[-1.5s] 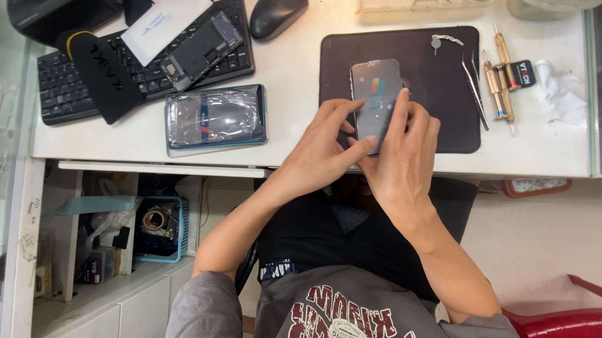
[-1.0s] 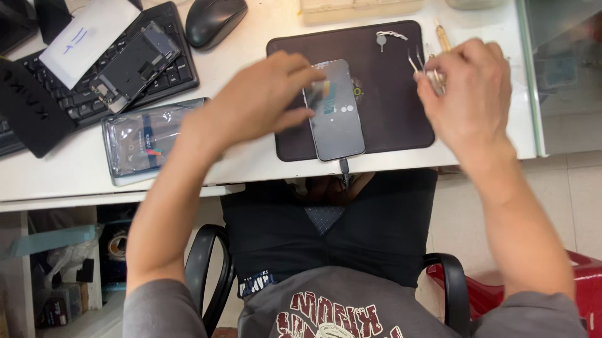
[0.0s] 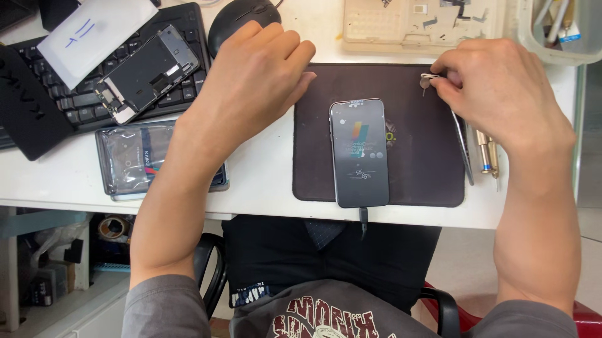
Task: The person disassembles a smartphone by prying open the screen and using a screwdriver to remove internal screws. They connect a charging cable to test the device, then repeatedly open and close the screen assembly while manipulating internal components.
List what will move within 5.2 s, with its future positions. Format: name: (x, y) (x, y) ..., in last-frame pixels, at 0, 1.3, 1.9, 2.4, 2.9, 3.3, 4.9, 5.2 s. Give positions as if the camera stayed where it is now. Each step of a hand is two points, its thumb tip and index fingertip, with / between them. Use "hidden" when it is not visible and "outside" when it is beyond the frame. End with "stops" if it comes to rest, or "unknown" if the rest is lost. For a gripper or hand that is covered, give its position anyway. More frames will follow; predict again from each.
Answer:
round-headed SIM ejector pin: (425, 84) (379, 71) (358, 95) hidden hidden hidden hidden hidden
small white twisted strip: (431, 76) (393, 67) (357, 93) (356, 92) (357, 87) (359, 85) hidden hidden
left hand: (310, 82)/(299, 67) (330, 105)/(318, 89) (343, 98)/(339, 90) (337, 96)/(331, 92) (327, 94)/(334, 86) (329, 91)/(337, 80) unknown
right hand: (439, 81)/(440, 72) (401, 70)/(404, 67) (378, 93)/(374, 87) (382, 87)/(377, 83) (384, 85)/(380, 81) (384, 81)/(381, 74) (388, 76)/(391, 75) (430, 42)/(427, 41)

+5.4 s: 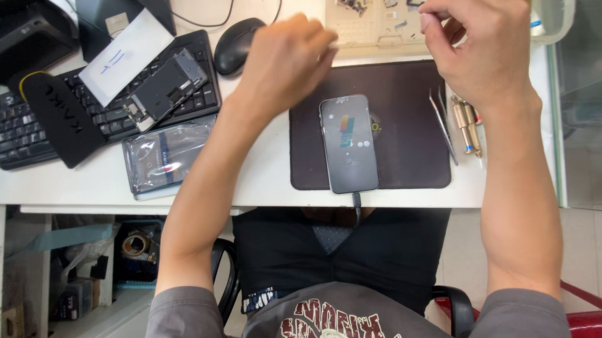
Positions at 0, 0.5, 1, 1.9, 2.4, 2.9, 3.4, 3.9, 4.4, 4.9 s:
teal phone with clear plastic sleeve: (175, 155) (175, 155) (186, 150) (201, 151) (188, 152) stops
left hand: (334, 53)/(328, 46) (343, 112)/(347, 93) (204, 198)/(189, 115) (222, 184)/(213, 120) (316, 162)/(317, 139) (322, 137)/(349, 85) (320, 157)/(340, 86) stops
right hand: (437, 20)/(429, 20) (423, 33)/(422, 35) (423, 30)/(417, 31) (417, 34)/(412, 37) (411, 33)/(407, 34) (394, 56)/(395, 51) (388, 59)/(391, 52) (385, 61)/(387, 56) stops

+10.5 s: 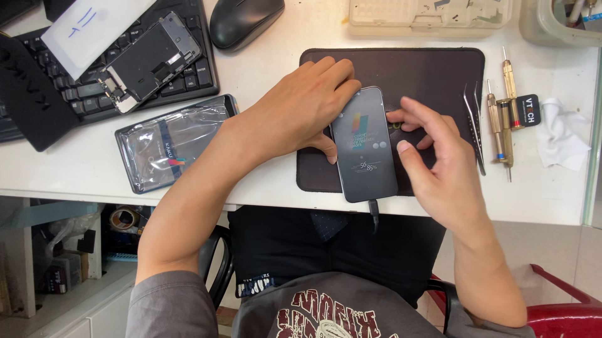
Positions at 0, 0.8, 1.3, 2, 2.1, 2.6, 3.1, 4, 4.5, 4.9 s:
smartphone with printed screen film: (363, 145) (360, 143) (359, 142) (358, 163) (355, 176) (357, 216) (355, 208) (348, 200) (334, 196) (292, 181)
black charging cable: (373, 207) (373, 207) (373, 207) (374, 229) (372, 243) (371, 277) (365, 268) (365, 262) (363, 247) (377, 260)
left hand: (328, 162)/(350, 91) (325, 162)/(353, 86) (323, 161)/(352, 85) (348, 154)/(342, 106) (346, 145)/(349, 118) (305, 183)/(390, 187) (305, 172)/(388, 188) (293, 162)/(380, 172) (272, 166)/(362, 171) (225, 161)/(292, 134)
right hand: (400, 148)/(403, 101) (399, 145)/(401, 106) (395, 149)/(396, 110) (346, 212)/(400, 174) (343, 223)/(401, 194) (338, 254)/(396, 244) (338, 251)/(390, 237) (332, 259)/(398, 231) (360, 252)/(368, 246) (370, 270)/(371, 257)

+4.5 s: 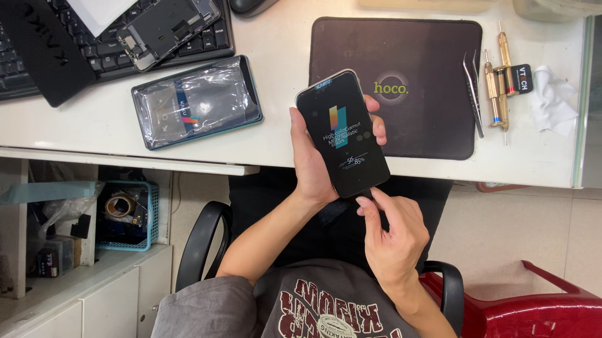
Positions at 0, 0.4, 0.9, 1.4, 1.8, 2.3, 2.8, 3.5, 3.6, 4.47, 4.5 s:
smartphone with printed screen film: (342, 133) (304, 115) (333, 137) (332, 141) (335, 146) (332, 149) (333, 153) (333, 156) (333, 155) (350, 168) (352, 170)
black charging cable: (366, 197) (378, 214) (367, 200) (367, 202) (368, 205) (363, 211) (363, 214) (362, 216) (361, 216) (343, 239) (343, 239)
left hand: (285, 105)/(368, 108) (243, 94)/(308, 67) (274, 108)/(334, 82) (271, 118)/(340, 95) (271, 126)/(346, 104) (271, 126)/(350, 114) (272, 130)/(346, 109) (272, 133)/(343, 109) (273, 134)/(343, 109) (302, 126)/(382, 144) (304, 125)/(383, 143)
right hand: (363, 198)/(371, 191) (372, 219)/(373, 208) (364, 209)/(364, 188) (367, 208)/(366, 184) (367, 209)/(363, 189) (359, 214)/(370, 199) (361, 216)/(371, 207) (362, 219)/(373, 209) (362, 218)/(372, 209) (352, 255)/(357, 222) (355, 253)/(360, 220)

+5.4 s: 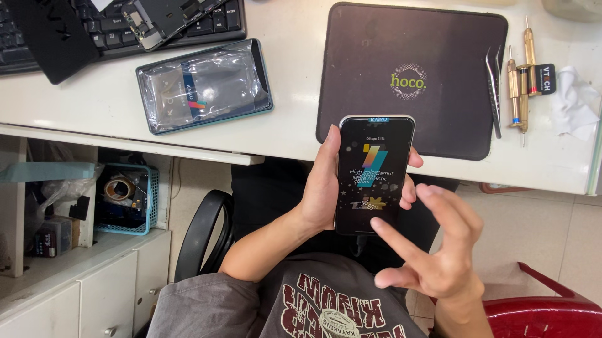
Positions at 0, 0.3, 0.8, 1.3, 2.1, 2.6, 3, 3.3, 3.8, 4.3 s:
smartphone with printed screen film: (373, 175) (372, 176) (371, 178) (375, 180) (373, 179) (373, 180) (376, 182) (364, 172) (360, 164) (364, 158)
left hand: (332, 120)/(407, 139) (330, 124)/(405, 140) (333, 125)/(405, 142) (336, 127)/(406, 148) (334, 128)/(406, 158) (333, 127)/(406, 152) (338, 132)/(406, 154) (325, 127)/(395, 145) (326, 135)/(382, 132) (359, 164)/(371, 138)
right hand: (375, 278)/(379, 218) (381, 271)/(388, 209) (371, 288)/(375, 226) (373, 296)/(369, 233) (370, 288)/(374, 223) (382, 285)/(384, 216) (390, 233)/(408, 157) (370, 244)/(392, 184) (361, 219)/(400, 156) (419, 212)/(419, 160)

